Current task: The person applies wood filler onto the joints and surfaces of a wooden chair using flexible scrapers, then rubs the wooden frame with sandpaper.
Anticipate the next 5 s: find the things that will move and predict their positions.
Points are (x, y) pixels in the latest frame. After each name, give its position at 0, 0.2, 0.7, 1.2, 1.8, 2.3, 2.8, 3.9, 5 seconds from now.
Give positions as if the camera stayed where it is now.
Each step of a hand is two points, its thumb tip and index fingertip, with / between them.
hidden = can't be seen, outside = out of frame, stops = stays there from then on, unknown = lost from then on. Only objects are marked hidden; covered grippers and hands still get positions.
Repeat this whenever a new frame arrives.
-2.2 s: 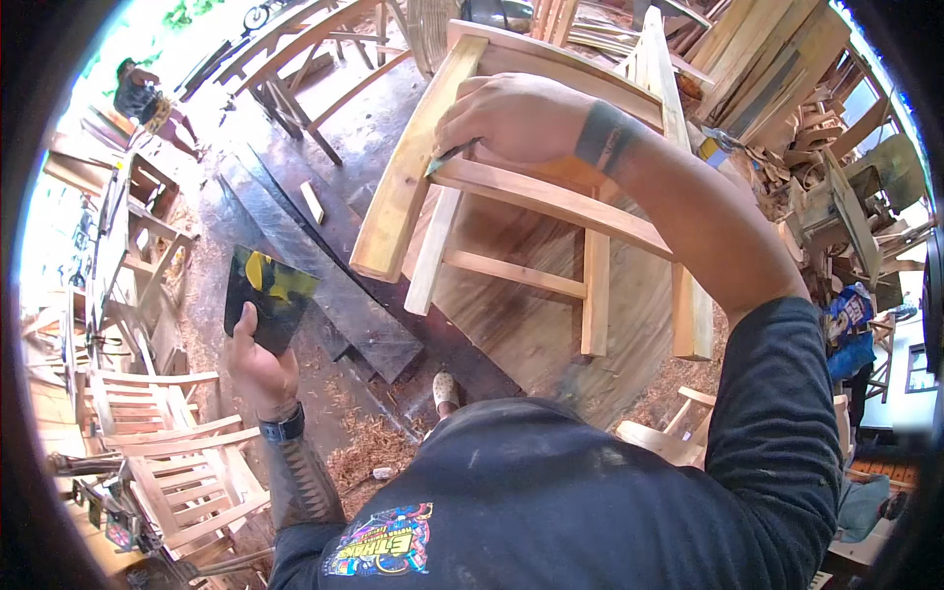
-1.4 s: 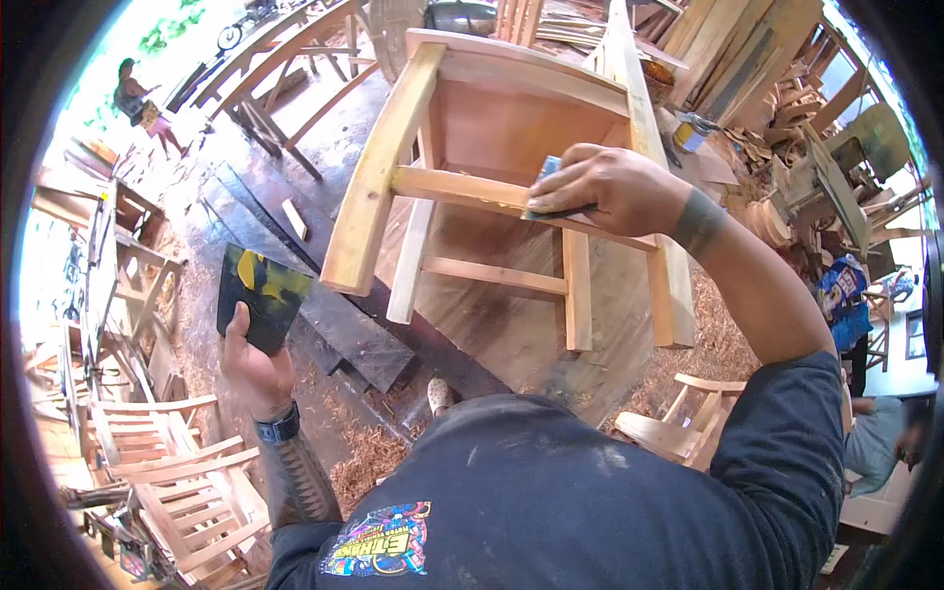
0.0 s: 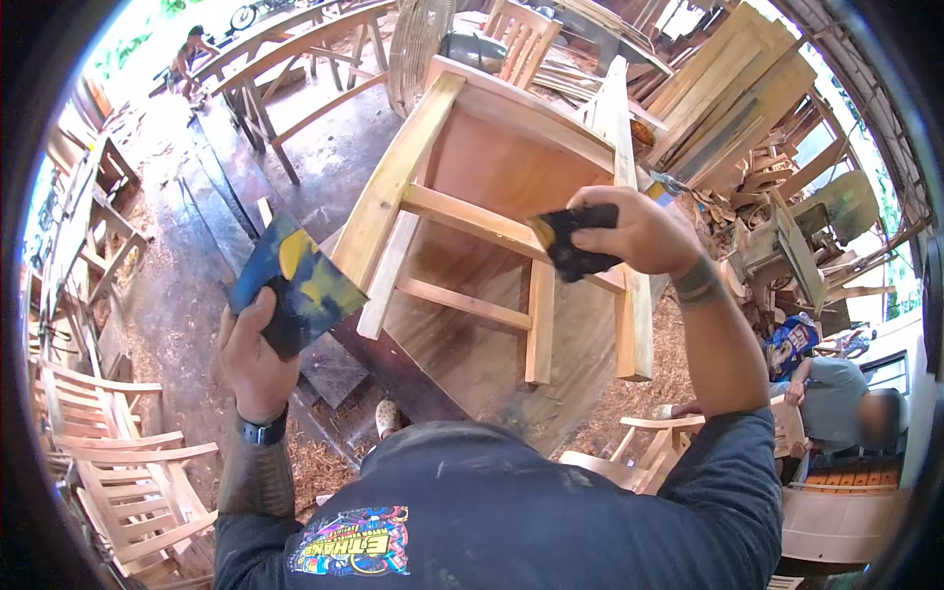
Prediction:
wide dark scraper with yellow filler: (297, 288) (314, 284) (318, 254) (342, 245) (472, 242) (581, 314) (542, 296) (388, 226) (383, 208)
small dark flexible scraper: (575, 242) (574, 252) (525, 269) (462, 235) (534, 326) (676, 345) (663, 311) (633, 291) hidden
left hand: (262, 304)/(270, 288) (277, 299)/(294, 286) (285, 258)/(298, 247) (312, 235)/(343, 219) (438, 232)/(473, 208) (548, 287)/(594, 278) (520, 279)/(541, 271) (364, 232)/(385, 213) (357, 221)/(371, 184)
right hand: (579, 243)/(561, 225) (578, 253)/(574, 236) (507, 274)/(546, 245) (456, 254)/(468, 218) (529, 350)/(537, 311) (655, 392)/(698, 355) (670, 356)/(659, 320) (642, 270)/(655, 266) (491, 218)/(505, 219)

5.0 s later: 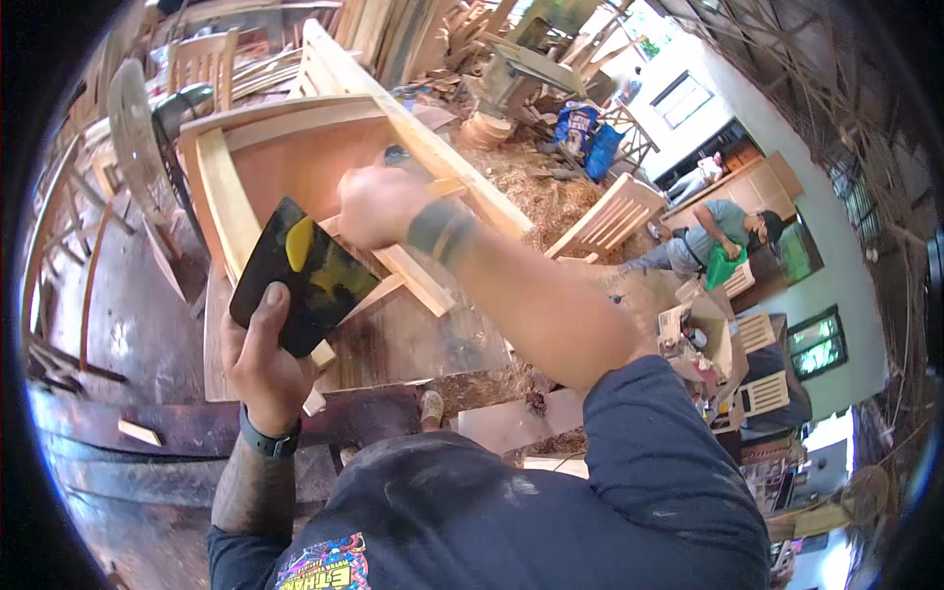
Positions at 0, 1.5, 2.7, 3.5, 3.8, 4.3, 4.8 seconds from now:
wide dark scraper with yellow filler: (301, 276) (284, 273) (275, 274) (214, 272) (278, 285) stops
small dark flexible scraper: hidden (468, 164) (406, 177) (467, 265) (494, 149) (421, 157) (412, 137)
left hand: (292, 307)/(268, 268) (284, 321)/(262, 281) (276, 301)/(266, 262) (222, 301)/(198, 261) (270, 315)/(257, 289) (262, 295)/(254, 266) (260, 287)/(260, 257)
right hand: (357, 216)/(362, 210) (464, 160)/(455, 145) (420, 193)/(394, 166) (480, 277)/(475, 261) (493, 149)/(486, 141) (408, 160)/(404, 143) (425, 141)/(418, 145)

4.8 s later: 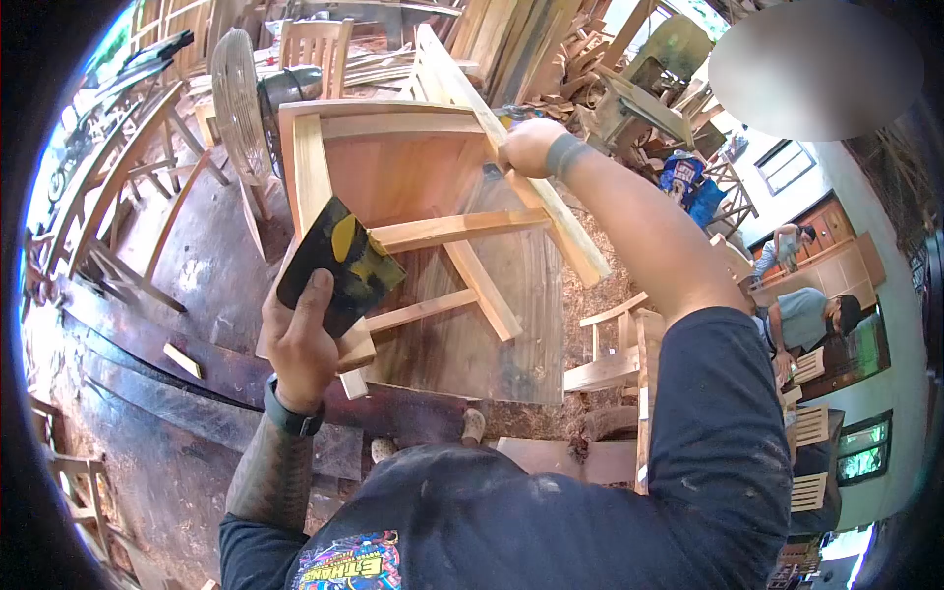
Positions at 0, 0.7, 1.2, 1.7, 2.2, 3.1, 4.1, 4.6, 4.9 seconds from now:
wide dark scraper with yellow filler: (339, 268) (342, 267) (498, 253) (564, 234) (531, 237) (455, 290) stops
small dark flexible scraper: (506, 159) (543, 178) (595, 243) (607, 265) (596, 262) (334, 116) (345, 108) (338, 114) (339, 127)
left hand: (317, 272)/(325, 244) (320, 275)/(326, 255) (478, 265)/(480, 243) (567, 267)/(563, 228) (519, 267)/(536, 221) (432, 337)/(444, 267) (428, 342)/(445, 273) stops
right hand: (517, 165)/(511, 168) (567, 172)/(555, 177) (585, 264)/(574, 212) (629, 245)/(603, 246) (621, 244)/(571, 231) (339, 120)/(331, 118) (343, 110)/(335, 107) (335, 108)/(333, 105) (340, 128)/(334, 125)

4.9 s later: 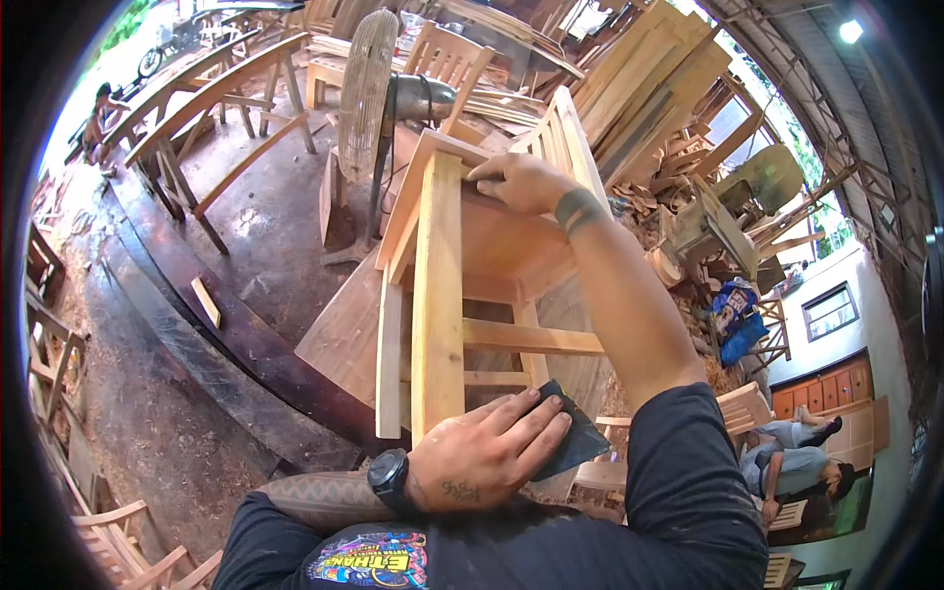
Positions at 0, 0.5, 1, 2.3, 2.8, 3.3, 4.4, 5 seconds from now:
small dark flexible scraper: (481, 184) (488, 186) (483, 169) (595, 209) (601, 219) (555, 206) (602, 227) (510, 195)
left hand: (526, 464)/(563, 415) (525, 459)/(563, 413) (521, 456)/(560, 409) (526, 462)/(560, 414) (521, 461)/(557, 415) (509, 455)/(550, 402) (512, 455)/(552, 403) (499, 459)/(534, 400)
right hand: (483, 188)/(475, 178) (498, 187)/(484, 179) (485, 172)/(476, 162) (598, 203)/(600, 197) (596, 214)/(601, 206) (552, 196)/(565, 195) (589, 215)/(589, 218) (507, 186)/(514, 185)

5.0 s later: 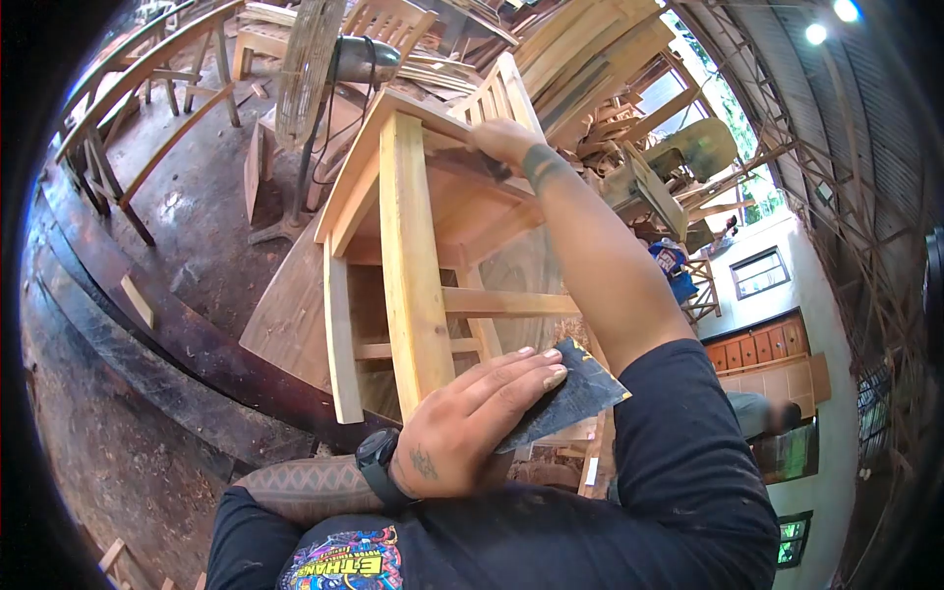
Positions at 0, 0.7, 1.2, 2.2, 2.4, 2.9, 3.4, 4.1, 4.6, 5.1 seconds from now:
wide dark scraper with yellow filler: (568, 394) (544, 366) (533, 353) (527, 353) (519, 356) (525, 355) (523, 354) (521, 354) (533, 355) (538, 357)
small dark flexible scraper: (469, 159) (472, 155) (497, 153) (482, 151) (511, 172) (533, 200) (508, 169) (532, 182) (554, 212) (533, 183)
left hand: (515, 430)/(555, 367) (507, 413)/(547, 349) (507, 384)/(538, 336) (503, 380)/(534, 335) (495, 378)/(525, 336) (501, 382)/(531, 336) (500, 384)/(531, 339) (497, 380)/(529, 335) (501, 389)/(538, 340) (503, 390)/(537, 342)
right hand: (468, 150)/(473, 149) (488, 154)/(475, 141) (511, 163)/(489, 148) (500, 149)/(480, 139) (517, 184)/(496, 176) (541, 212)/(528, 194) (522, 172)/(510, 155) (551, 184)/(533, 171) (566, 221)/(546, 208) (553, 182)/(537, 170)

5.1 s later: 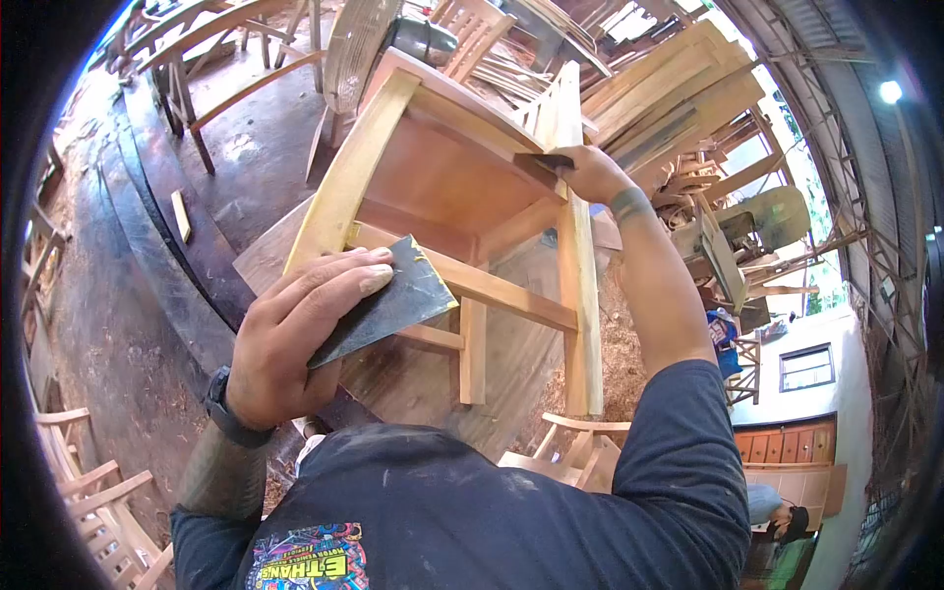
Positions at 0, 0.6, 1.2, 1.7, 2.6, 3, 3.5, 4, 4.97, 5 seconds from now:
wide dark scraper with yellow filler: (388, 301) (383, 293) (382, 278) (382, 277) (384, 282) (384, 281) (390, 287) (380, 290) (488, 395) (486, 397)
small dark flexible scraper: (541, 168) (569, 171) (568, 175) (562, 182) (550, 195) (533, 199) (545, 196) (607, 218) (543, 395) (536, 390)
left hand: (336, 327)/(378, 271) (347, 312)/(377, 262) (348, 292)/(376, 254) (350, 292)/(377, 254) (340, 305)/(378, 256) (340, 305)/(378, 257) (354, 314)/(378, 257) (352, 298)/(377, 259) (475, 397)/(489, 383) (475, 398)/(487, 381)
right hand: (563, 169)/(549, 156) (578, 181)/(562, 171) (590, 172)/(570, 186) (575, 169)/(564, 177) (556, 179)/(556, 178) (542, 190)/(545, 187) (544, 184)/(547, 177) (629, 225)/(616, 213) (533, 409)/(544, 386) (531, 409)/(541, 384)

